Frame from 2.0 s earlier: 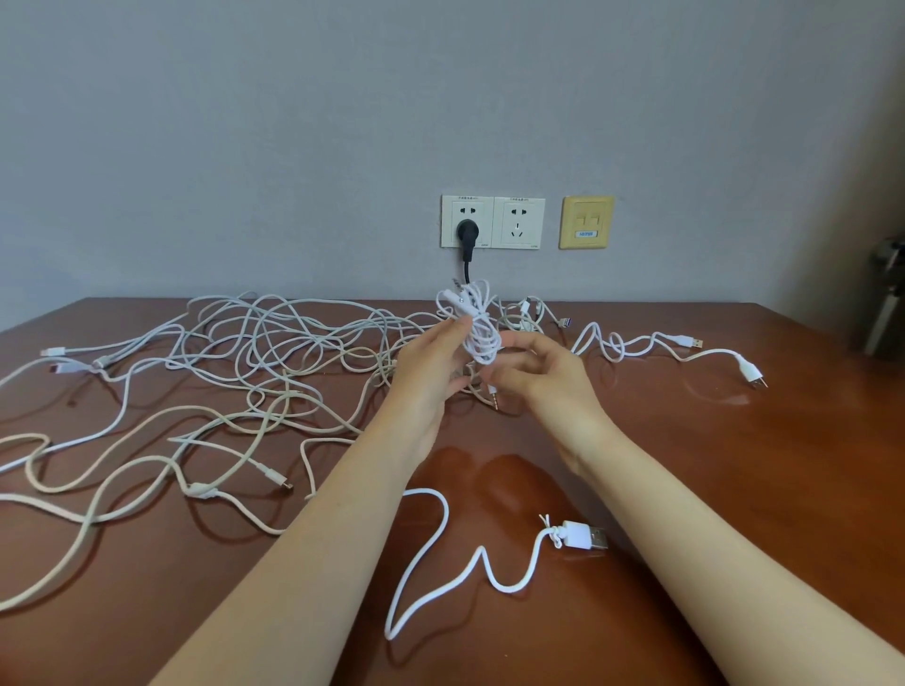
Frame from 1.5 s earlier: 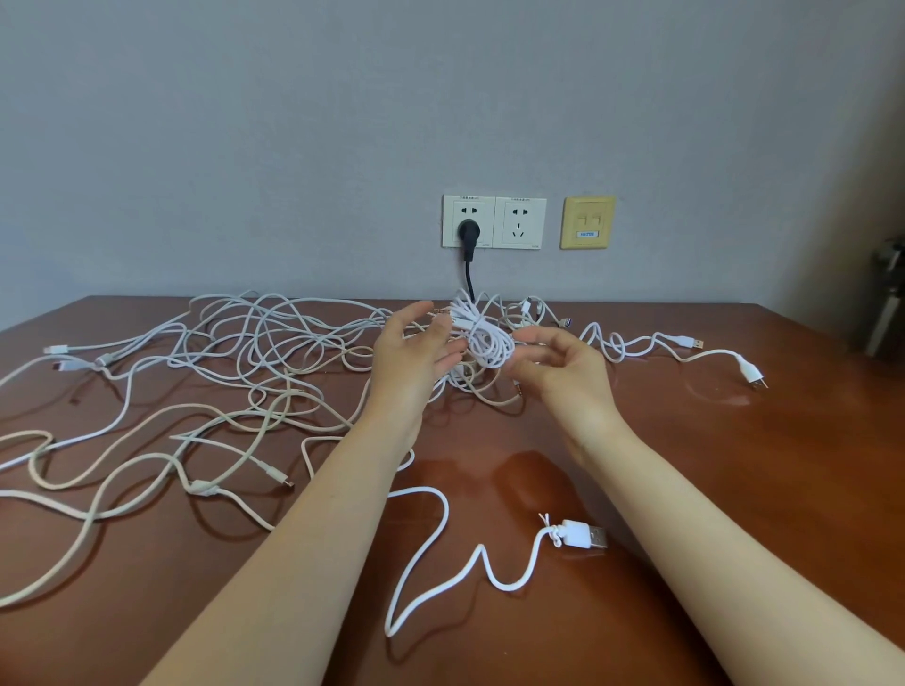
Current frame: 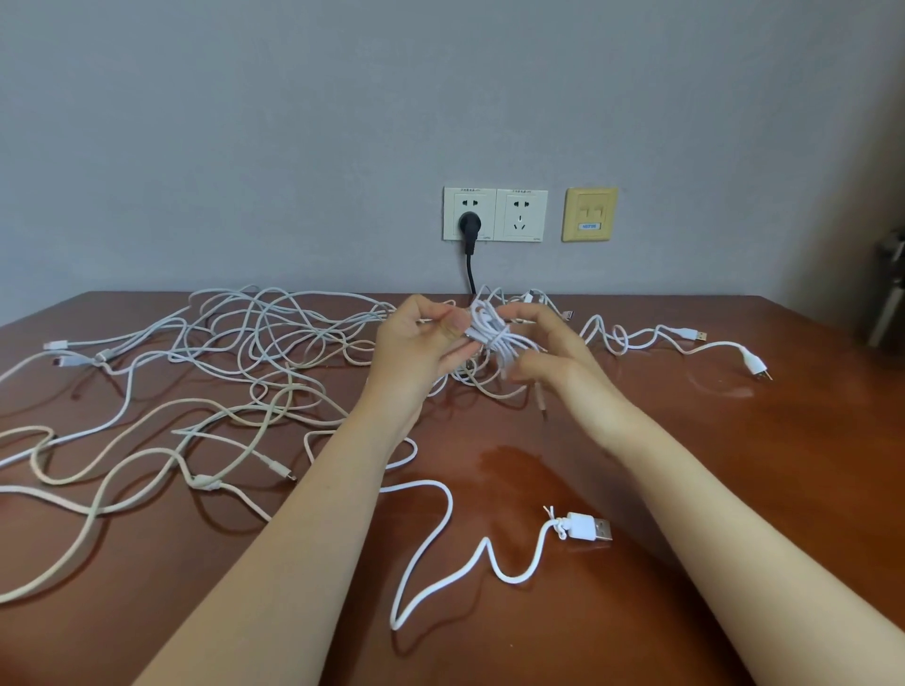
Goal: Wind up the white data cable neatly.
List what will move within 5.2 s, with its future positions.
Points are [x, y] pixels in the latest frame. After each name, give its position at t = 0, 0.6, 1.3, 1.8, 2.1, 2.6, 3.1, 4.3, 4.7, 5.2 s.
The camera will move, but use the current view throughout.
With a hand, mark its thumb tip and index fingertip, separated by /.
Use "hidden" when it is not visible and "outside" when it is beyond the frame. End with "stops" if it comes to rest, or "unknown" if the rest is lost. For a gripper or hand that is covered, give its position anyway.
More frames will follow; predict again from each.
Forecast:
white cable with audio jack plugs: [496, 334] [510, 330] [502, 357] [497, 348] [500, 340] [509, 349] [491, 368] [429, 359] [430, 370] [476, 386]
left hand: [467, 310]/[454, 318] [501, 294]/[507, 304] [487, 325]/[483, 307] [472, 323]/[481, 310] [489, 324]/[502, 308] [509, 304]/[517, 299] [484, 297]/[501, 337] [433, 271]/[430, 310] [437, 290]/[443, 326] [495, 355]/[493, 383]
right hand: [498, 366]/[485, 316] [494, 342]/[522, 310] [519, 335]/[516, 346] [553, 322]/[548, 329] [488, 328]/[480, 326] [513, 314]/[488, 354] [482, 339]/[477, 354] [510, 336]/[515, 363] [523, 325]/[515, 347] [485, 308]/[500, 355]

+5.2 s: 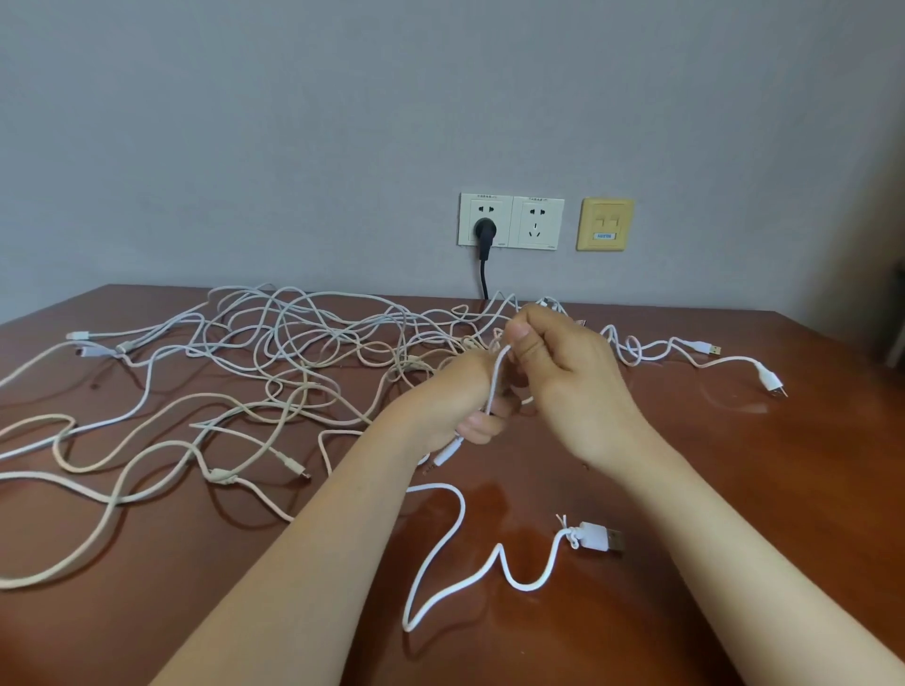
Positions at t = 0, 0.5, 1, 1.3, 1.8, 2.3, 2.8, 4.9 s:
white cable with audio jack plugs: [492, 392] [483, 358] [476, 357] [496, 369] [504, 370] [515, 383] [510, 383] hidden
left hand: [510, 362]/[509, 390] [524, 306]/[504, 338] [493, 362]/[517, 339] [509, 393]/[535, 377] [565, 386]/[547, 397] [552, 407]/[537, 419] [547, 345]/[549, 378] unknown
right hand: [505, 314]/[518, 362] [557, 329]/[594, 358] [550, 340]/[578, 354] [508, 335]/[499, 336] [504, 347]/[512, 344] [516, 364]/[517, 354] [536, 351]/[527, 352] unknown

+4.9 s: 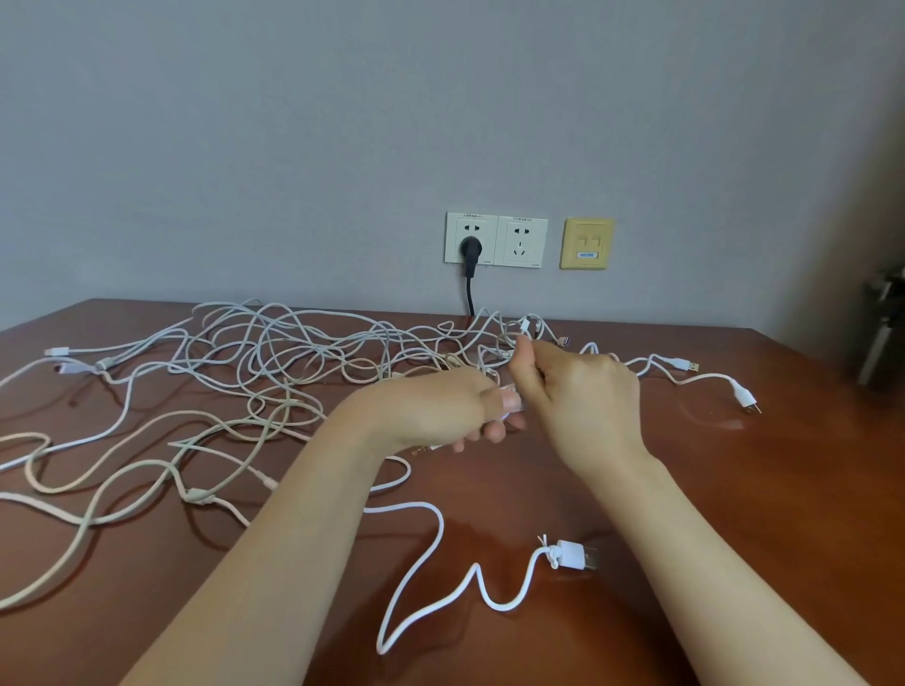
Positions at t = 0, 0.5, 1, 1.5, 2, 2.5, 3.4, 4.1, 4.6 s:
white cable with audio jack plugs: hidden [531, 429] [528, 352] [486, 342] [523, 395] [514, 341] [498, 358] [499, 342] [514, 348]

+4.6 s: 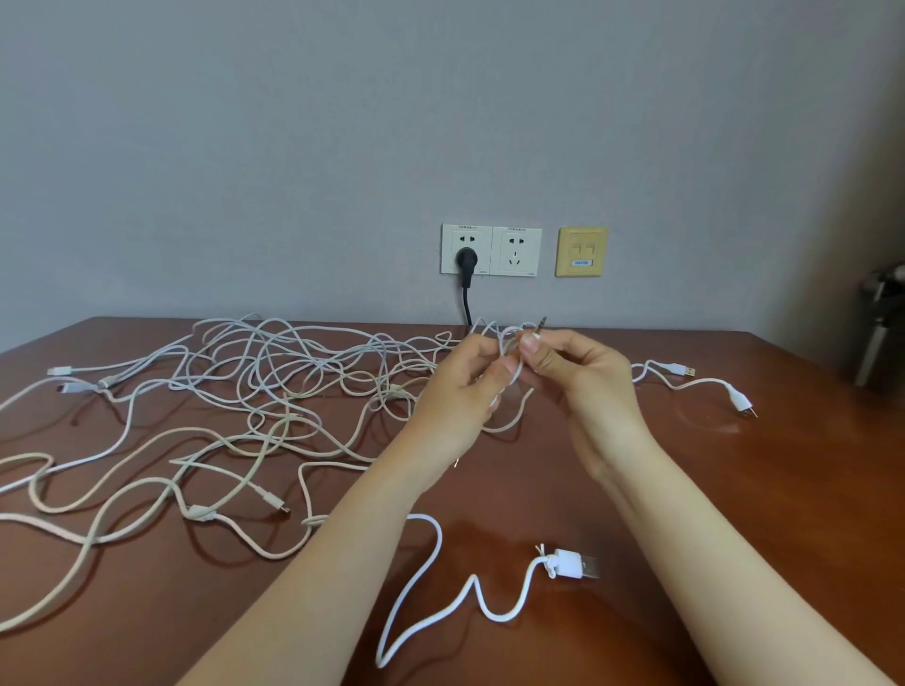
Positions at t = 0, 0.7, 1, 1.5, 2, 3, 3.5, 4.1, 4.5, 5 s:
white cable with audio jack plugs: [508, 359] [489, 356] [516, 356] [516, 354] [517, 348] [498, 362] [471, 347] [419, 330] [254, 325] outside
left hand: [515, 357]/[516, 363] [478, 351]/[489, 356] [501, 357]/[515, 365] [506, 352]/[537, 339] [509, 348]/[531, 330] [502, 347]/[508, 325] [463, 338]/[489, 323] [390, 347]/[399, 283] [193, 341]/[196, 288] outside
right hand: [517, 341]/[514, 341] [494, 354]/[507, 344] [505, 371]/[499, 374] [507, 349]/[545, 355] [510, 347]/[515, 336] [548, 325]/[517, 335] [477, 370]/[467, 374] [444, 347]/[441, 324] [264, 340]/[258, 288] outside

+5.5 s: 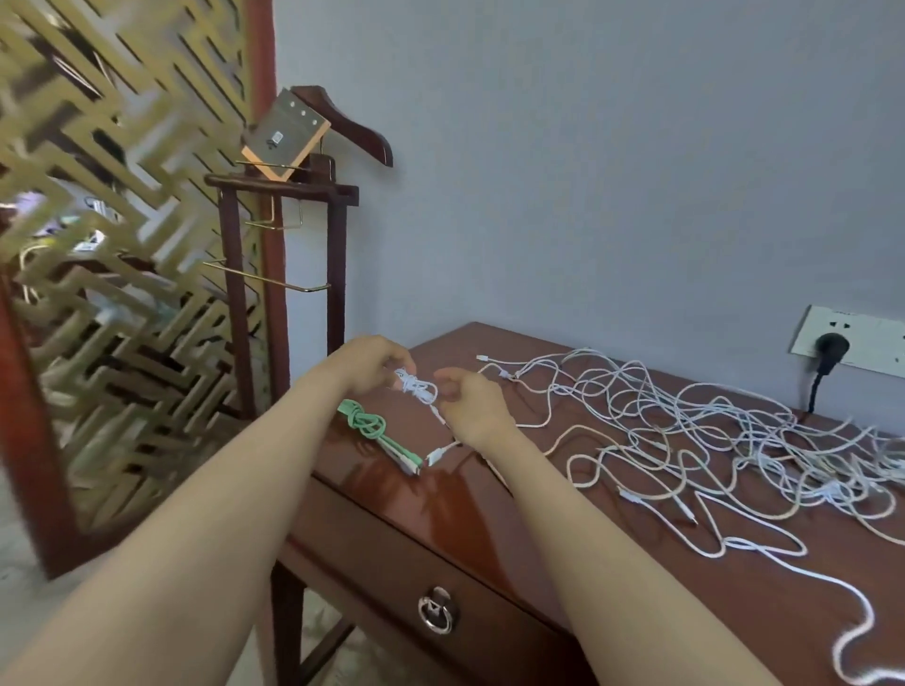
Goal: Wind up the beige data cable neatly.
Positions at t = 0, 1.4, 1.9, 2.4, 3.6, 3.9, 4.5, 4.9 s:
white cable with audio jack plugs: [416, 386] [360, 402] [360, 402] [360, 402] [360, 402] [360, 402] [360, 402] hidden
thick white data cable: [495, 470] [515, 411] [660, 333] [769, 409] [763, 396] [828, 467] outside outside
beige data cable: [594, 467] [594, 467] [624, 395] [721, 444] [838, 552] [838, 552] outside outside
white USB cable with twist tie: [863, 622] [863, 622] [863, 622] [863, 622] [863, 622] [863, 622] outside outside
left hand: [397, 385]/[410, 380] [472, 411]/[482, 424] [646, 305]/[648, 334] [683, 428]/[671, 396] [743, 444]/[747, 432] [829, 649]/[807, 628] [844, 564]/[817, 558] [868, 450]/[877, 470]
right hand: [445, 399]/[435, 374] [538, 447]/[549, 461] [661, 332]/[655, 349] [797, 389]/[781, 393] [822, 429]/[814, 454] [847, 439]/[836, 464] outside outside

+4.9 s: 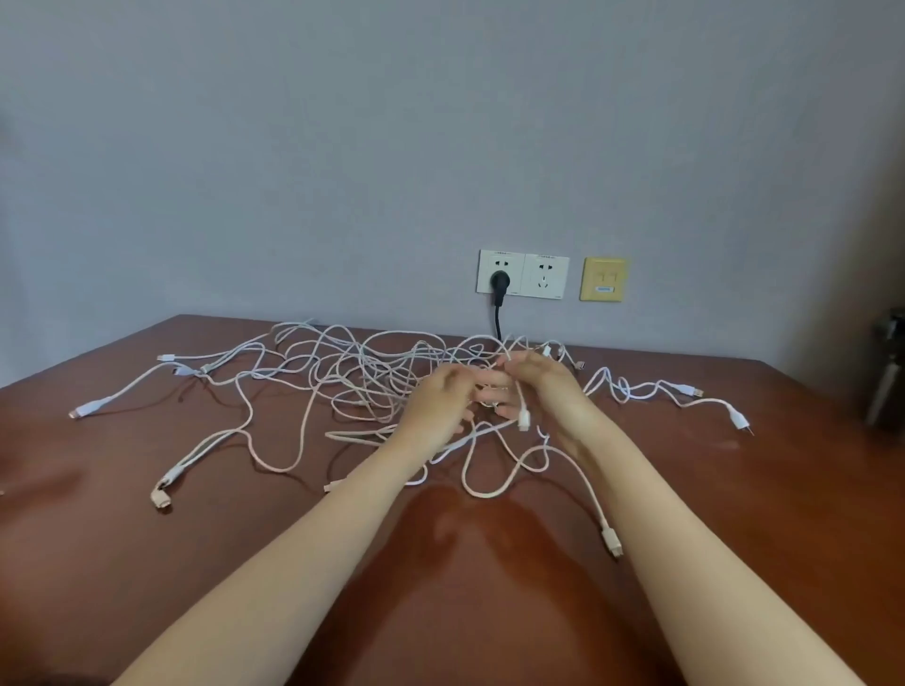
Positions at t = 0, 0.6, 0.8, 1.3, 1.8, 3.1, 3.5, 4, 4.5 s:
thick white data cable: [509, 376] [475, 402] [481, 393] [471, 339] [439, 389] [491, 388] [474, 389] [465, 376] [458, 370]
left hand: [472, 364]/[484, 378] [463, 373]/[470, 381] [492, 367]/[482, 386] [421, 321]/[434, 327] [427, 327]/[451, 332] [505, 384]/[498, 416] [446, 344]/[458, 369] [462, 352]/[473, 378] [437, 346]/[451, 361]
right hand: [499, 366]/[493, 368] [480, 398]/[473, 395] [483, 415]/[465, 384] [498, 354]/[486, 371] [435, 403]/[449, 444] [494, 365]/[493, 377] [490, 380]/[484, 382] [471, 381]/[469, 394] [477, 378]/[478, 388]

